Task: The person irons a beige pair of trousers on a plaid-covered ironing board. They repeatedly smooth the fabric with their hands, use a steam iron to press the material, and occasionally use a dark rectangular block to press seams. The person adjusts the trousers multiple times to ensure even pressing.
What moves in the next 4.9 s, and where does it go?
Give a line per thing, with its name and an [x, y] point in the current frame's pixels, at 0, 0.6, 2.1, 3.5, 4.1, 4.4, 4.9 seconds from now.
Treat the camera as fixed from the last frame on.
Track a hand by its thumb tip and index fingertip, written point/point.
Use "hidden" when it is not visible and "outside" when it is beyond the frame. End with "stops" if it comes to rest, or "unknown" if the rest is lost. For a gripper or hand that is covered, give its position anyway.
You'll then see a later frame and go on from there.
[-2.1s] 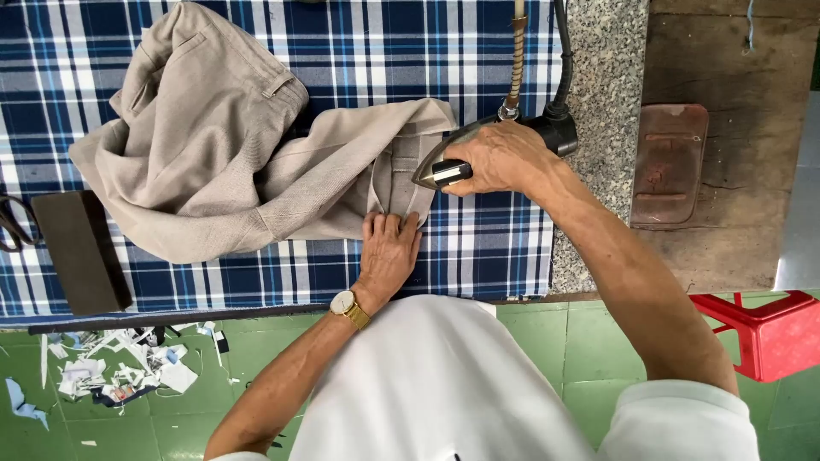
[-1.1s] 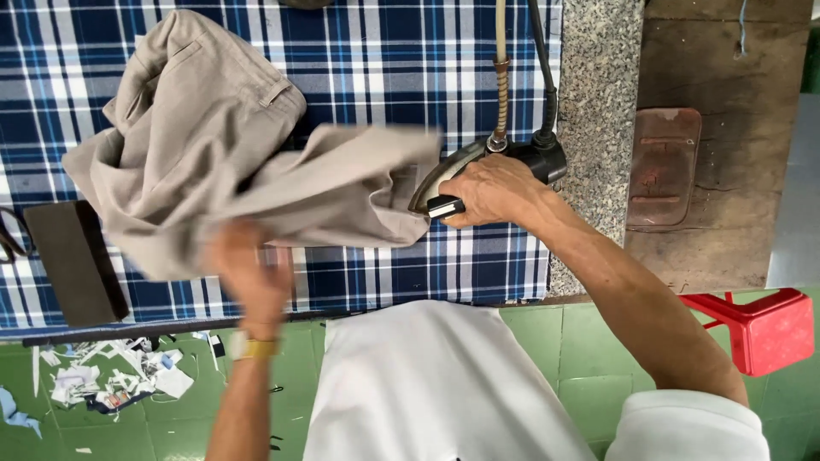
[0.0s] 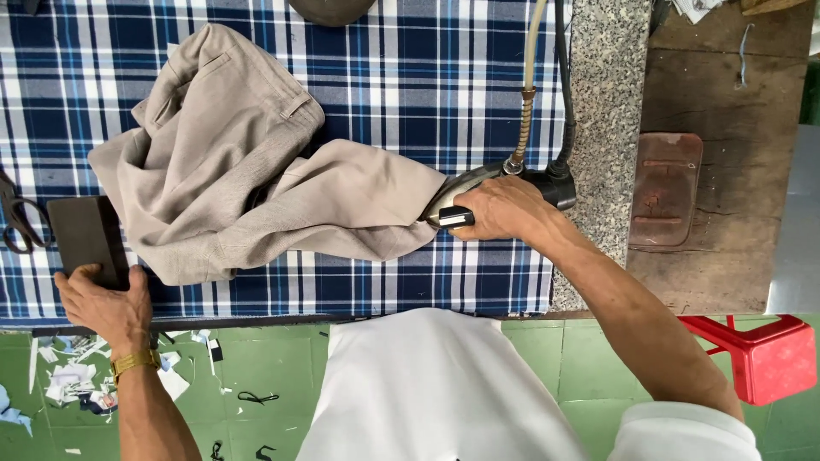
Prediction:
beige trousers: [243, 173] [243, 173] [276, 162] outside [191, 185] stops
black steam iron: [500, 196] [550, 193] [568, 155] stops
dark rectangular block: [88, 250] [85, 271] [85, 271] [85, 271] hidden hidden hidden
left hand: [135, 266]/[96, 269] [232, 236]/[217, 229] [351, 256]/[350, 256] outside [351, 117]/[363, 101] [377, 222]/[392, 209] [376, 220]/[388, 215]
right hand: [456, 234]/[474, 220] [527, 159]/[552, 166] [446, 120]/[436, 104] outside [399, 229]/[396, 216] [392, 224]/[392, 215] [396, 217]/[382, 191]

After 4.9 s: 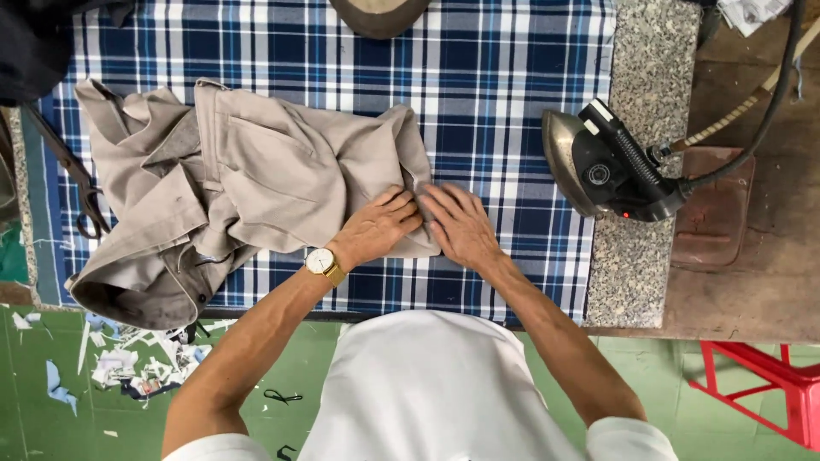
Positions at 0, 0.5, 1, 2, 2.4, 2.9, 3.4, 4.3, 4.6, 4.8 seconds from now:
left hand: [411, 224]/[423, 219] [387, 230]/[378, 240] [403, 189]/[407, 188] [427, 189]/[426, 146] [424, 202]/[414, 150] [425, 196]/[412, 144] stops
right hand: [432, 221]/[420, 195] [430, 215]/[425, 194] [422, 215]/[422, 194] [431, 215]/[421, 188] [429, 218]/[423, 192] [428, 219]/[425, 191] [440, 206]/[424, 182] [444, 181]/[427, 164] [428, 196]/[424, 174] [427, 197]/[424, 175]

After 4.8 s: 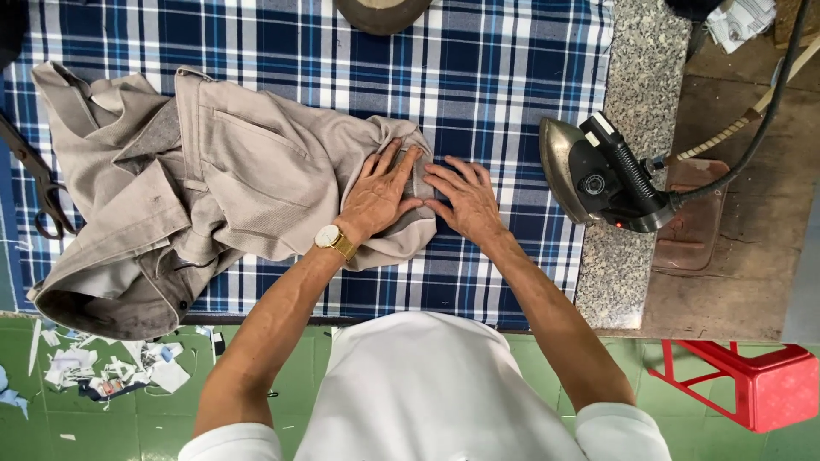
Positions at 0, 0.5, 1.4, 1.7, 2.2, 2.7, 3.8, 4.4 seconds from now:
black steam iron: [602, 177] [602, 177] [602, 177] [602, 177] [602, 177] [598, 172] [478, 195] [456, 187]
left hand: [422, 205]/[415, 145] [422, 204]/[416, 147] [424, 206]/[410, 144] [424, 208]/[409, 144] [423, 208]/[410, 147] [423, 209]/[407, 143] [417, 212]/[397, 144] [88, 232]/[66, 218]
right hand: [425, 201]/[423, 178] [425, 200]/[415, 180] [437, 200]/[440, 171] [434, 212]/[425, 189] [435, 211]/[425, 185] [590, 154]/[627, 104] [431, 206]/[444, 181] [408, 203]/[427, 180]

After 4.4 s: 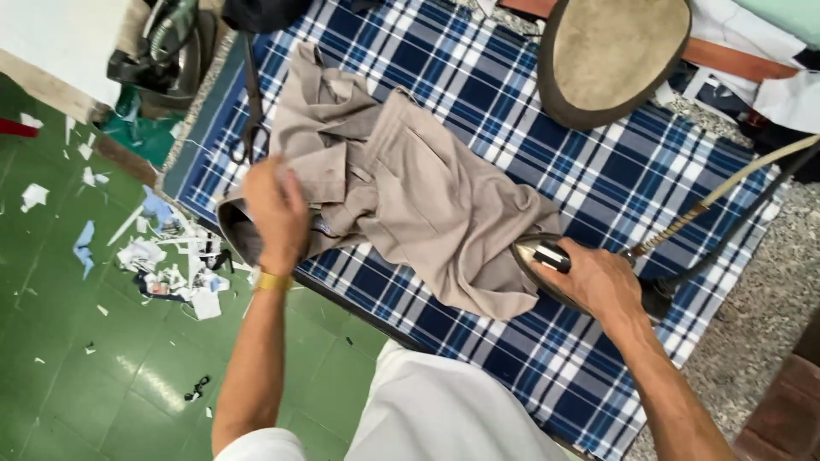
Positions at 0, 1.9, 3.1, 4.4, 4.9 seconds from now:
black steam iron: [583, 275] [596, 289] outside outside outside
dark rectangular block: hidden [213, 133] [553, 258] [691, 304] [718, 282]
left hand: [289, 172]/[283, 156] [204, 155]/[213, 140] [561, 288]/[591, 260] [529, 256]/[511, 233] [503, 189]/[507, 183]
right hand: [536, 269]/[558, 257] [546, 263]/[565, 266] [790, 436]/outside [656, 299]/[691, 279] [527, 271]/[550, 260]

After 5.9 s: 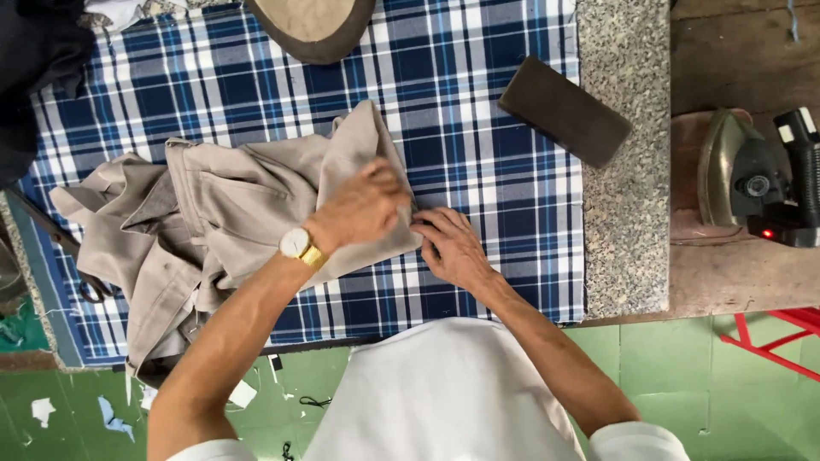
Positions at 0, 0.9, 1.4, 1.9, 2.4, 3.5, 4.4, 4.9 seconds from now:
beige trousers: [231, 218] [229, 234] stops
left hand: [399, 217]/[399, 210] [392, 215]/[384, 198] [393, 212]/[384, 187] [407, 207]/[401, 162] [409, 207]/[404, 160] [412, 257]/[406, 238] [411, 193]/[405, 150] [407, 185]/[406, 143]
right hand: [426, 236]/[411, 229] [404, 152]/[381, 144] [409, 155]/[395, 134] [429, 158]/[407, 132] [415, 243]/[410, 231] [408, 229]/[401, 160] [410, 230]/[407, 161] [411, 235]/[407, 167]

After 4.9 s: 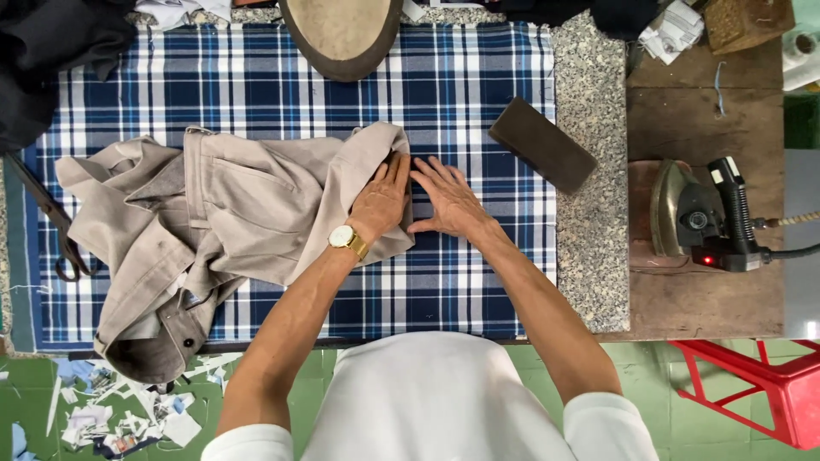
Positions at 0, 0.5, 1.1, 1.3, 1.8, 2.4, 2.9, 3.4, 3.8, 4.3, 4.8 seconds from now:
black steam iron: [707, 215] [702, 212] [712, 254] [656, 269] [447, 216] [441, 198] [447, 202] [453, 200] [448, 203] [437, 197] [495, 239]
dark rectangular block: [542, 145] [542, 145] [542, 145] [542, 145] [542, 145] [542, 145] [542, 145] [549, 155] [530, 146] [313, 82] [419, 208]
left hand: [406, 192]/[410, 154] [440, 304]/[442, 293] [374, 329]/[373, 316] [361, 330]/[360, 320] [360, 325]/[361, 322] [373, 318]/[374, 319] [436, 127]/[433, 110] [527, 181]/[563, 149] [510, 163]/[552, 148] [334, 119]/[298, 46] [443, 231]/[415, 194]
right hand: [407, 234]/[410, 173] [704, 199]/[769, 165] [715, 214]/[730, 215] [652, 230]/[671, 210] [397, 195]/[420, 174] [394, 169]/[417, 159] [402, 169]/[414, 172] [416, 165]/[419, 184] [408, 172]/[416, 184] [395, 171]/[414, 167] [453, 218]/[471, 215]

